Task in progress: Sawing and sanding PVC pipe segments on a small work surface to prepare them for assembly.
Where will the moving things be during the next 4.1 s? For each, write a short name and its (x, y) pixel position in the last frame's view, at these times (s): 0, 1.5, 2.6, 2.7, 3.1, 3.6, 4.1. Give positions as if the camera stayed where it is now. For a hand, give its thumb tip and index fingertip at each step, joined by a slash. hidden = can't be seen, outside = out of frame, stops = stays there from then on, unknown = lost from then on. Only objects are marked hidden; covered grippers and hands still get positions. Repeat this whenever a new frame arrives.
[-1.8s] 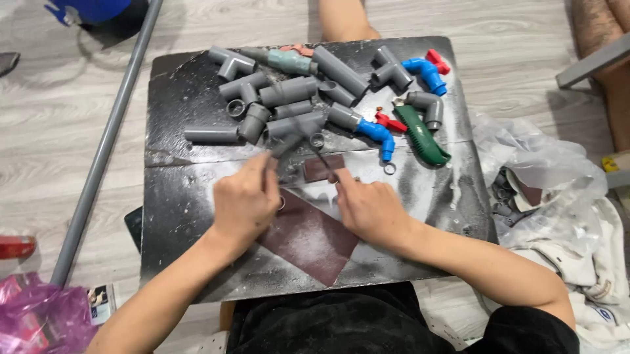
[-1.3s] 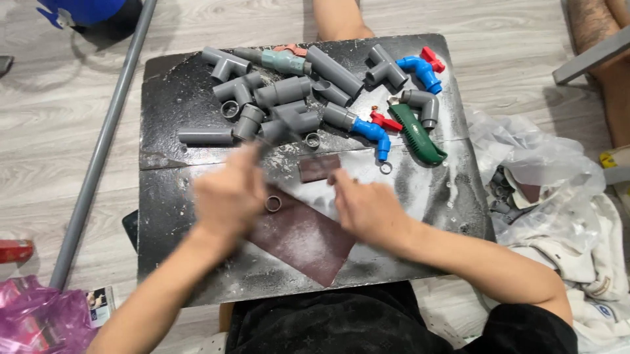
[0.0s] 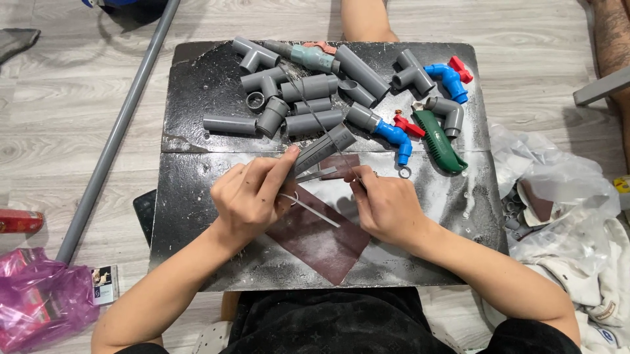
slit gray PVC pipe segment: (310, 157) (300, 154) (296, 148) (299, 149) (288, 141) (302, 146) (306, 152)
hacksaw blade: (317, 120) (315, 144) (313, 141) (316, 142) (320, 144) (320, 140) (327, 143)
left hand: (293, 167)/(295, 145) (298, 154)/(287, 169) (291, 146)/(292, 155) (298, 152)/(294, 164) (288, 140)/(282, 163) (302, 148)/(294, 163) (304, 156)/(300, 168)
right hand: (353, 183)/(350, 177) (349, 196)/(352, 200) (351, 199)/(352, 198) (352, 192)/(355, 194) (352, 198)/(354, 199) stops

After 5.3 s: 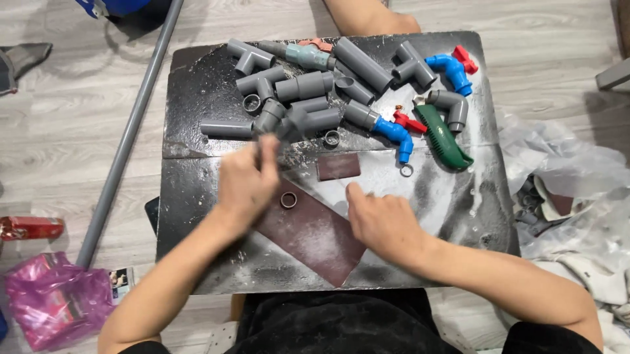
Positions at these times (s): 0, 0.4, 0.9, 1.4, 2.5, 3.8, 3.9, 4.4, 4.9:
slit gray PVC pipe segment: (280, 136) (284, 146) (267, 134) (262, 119) (299, 145) (294, 147) stops
hacksaw blade: (323, 155) (324, 156) (320, 152) (312, 157) (316, 132) (312, 137) stops
left hand: (281, 136)/(277, 166) (285, 144)/(279, 169) (269, 134)/(265, 154) (255, 120)/(254, 139) (290, 151)/(291, 137) (282, 148)/(283, 144) (283, 150)/(286, 146) (285, 153)/(292, 148) (281, 152)/(292, 143)
right hand: (355, 204)/(359, 205) (357, 195)/(359, 196) (354, 200)/(358, 204) (352, 203)/(356, 205) (356, 192)/(360, 199) (357, 190)/(355, 186) stops

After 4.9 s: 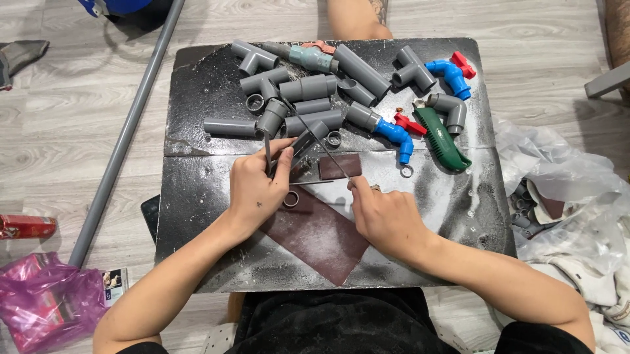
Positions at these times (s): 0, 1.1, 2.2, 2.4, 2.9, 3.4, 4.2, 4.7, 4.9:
slit gray PVC pipe segment: (299, 147) (307, 153) (307, 152) (306, 154) (306, 150) (283, 137) (291, 146) (288, 136) (308, 154)
left hand: (287, 150)/(298, 142) (303, 157)/(302, 155) (296, 153)/(297, 150) (301, 157)/(301, 150) (298, 153)/(298, 151) (280, 141)/(279, 137) (291, 148)/(296, 147) (283, 139)/(285, 141) (298, 157)/(300, 158)
right hand: (358, 192)/(354, 188) (358, 194)/(358, 192) (358, 196)/(358, 198) (357, 194)/(357, 193) (357, 195)/(358, 195) (353, 198)/(352, 195) (352, 192)/(361, 193) (354, 197)/(360, 200) (351, 193)/(357, 196)

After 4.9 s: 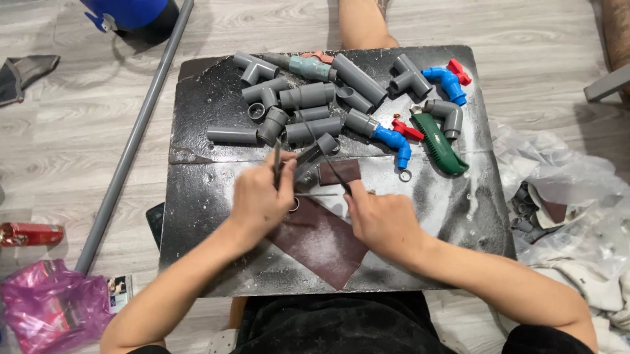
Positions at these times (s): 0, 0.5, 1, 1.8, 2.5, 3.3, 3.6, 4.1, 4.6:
slit gray PVC pipe segment: (304, 157) (289, 150) (311, 172) (255, 120) (253, 115) (291, 149) (270, 125) (253, 120) (287, 144)
hacksaw blade: (317, 144) (314, 147) (307, 120) (299, 153) (296, 147) (312, 146) (303, 148) (297, 149) (311, 148)
left hand: (294, 161)/(297, 162) (286, 153)/(292, 151) (304, 170)/(306, 166) (248, 125)/(250, 125) (241, 121)/(250, 122) (281, 150)/(284, 150) (266, 133)/(262, 133) (246, 124)/(245, 125) (281, 148)/(277, 146)

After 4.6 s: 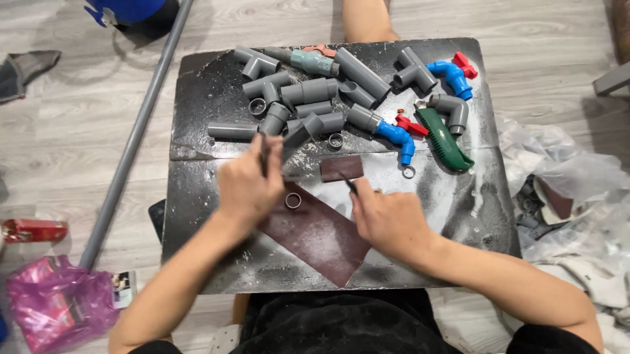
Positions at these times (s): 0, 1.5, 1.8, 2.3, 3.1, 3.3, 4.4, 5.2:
slit gray PVC pipe segment: (290, 143) (289, 157) (290, 160) (278, 137) (261, 141) (260, 138) (267, 135) (254, 131)
hacksaw blade: (315, 147) (347, 69) (340, 88) (369, 58) (341, 132) (339, 133) (336, 154) (317, 159)
left hand: (284, 146)/(280, 144) (271, 170)/(278, 170) (269, 176)/(276, 174) (260, 142)/(254, 149) (247, 138)/(246, 135) (244, 139)/(245, 132) (265, 135)/(267, 117) (254, 130)/(250, 115)
right hand: (354, 198)/(362, 199) (408, 142)/(394, 133) (399, 144)/(393, 137) (434, 117)/(424, 104) (408, 126)/(421, 130) (410, 128)/(418, 134) (392, 144)/(405, 150) (383, 167)/(391, 168)

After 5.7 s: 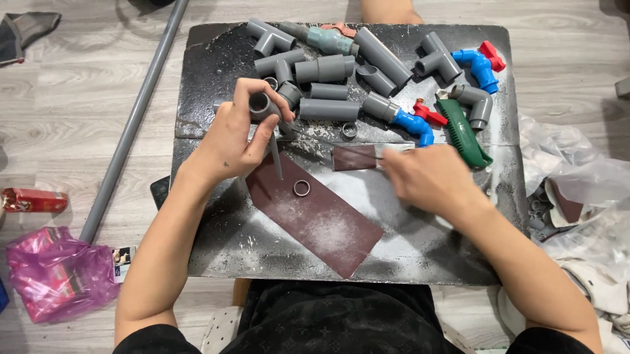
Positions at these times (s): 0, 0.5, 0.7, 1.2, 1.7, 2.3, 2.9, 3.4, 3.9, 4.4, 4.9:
slit gray PVC pipe segment: (275, 115) (279, 115) (275, 117) (269, 151) (237, 134) (229, 130) (235, 136) (238, 135) (232, 137) (220, 119) (264, 98)
hacksaw blade: (323, 144) (316, 143) (311, 142) (314, 170) (307, 177) (306, 169) (291, 168) (311, 174) (286, 165) (345, 141) (370, 63)
left hand: (276, 112)/(273, 98) (282, 114)/(279, 100) (274, 115)/(274, 99) (287, 137)/(285, 141) (218, 83)/(234, 141) (185, 69)/(197, 119) (207, 81)/(221, 133) (216, 80)/(228, 130) (211, 87)/(227, 135) (141, 76)/(166, 96) (230, 81)/(223, 66)
right hand: (393, 164)/(397, 167) (374, 163)/(385, 167) (367, 161)/(379, 168) (367, 184)/(375, 189) (362, 200)/(375, 196) (370, 201)/(386, 202) (334, 186)/(351, 187) (366, 204)/(384, 207) (330, 185)/(347, 186) (437, 161)/(439, 163) (431, 125)/(416, 128)

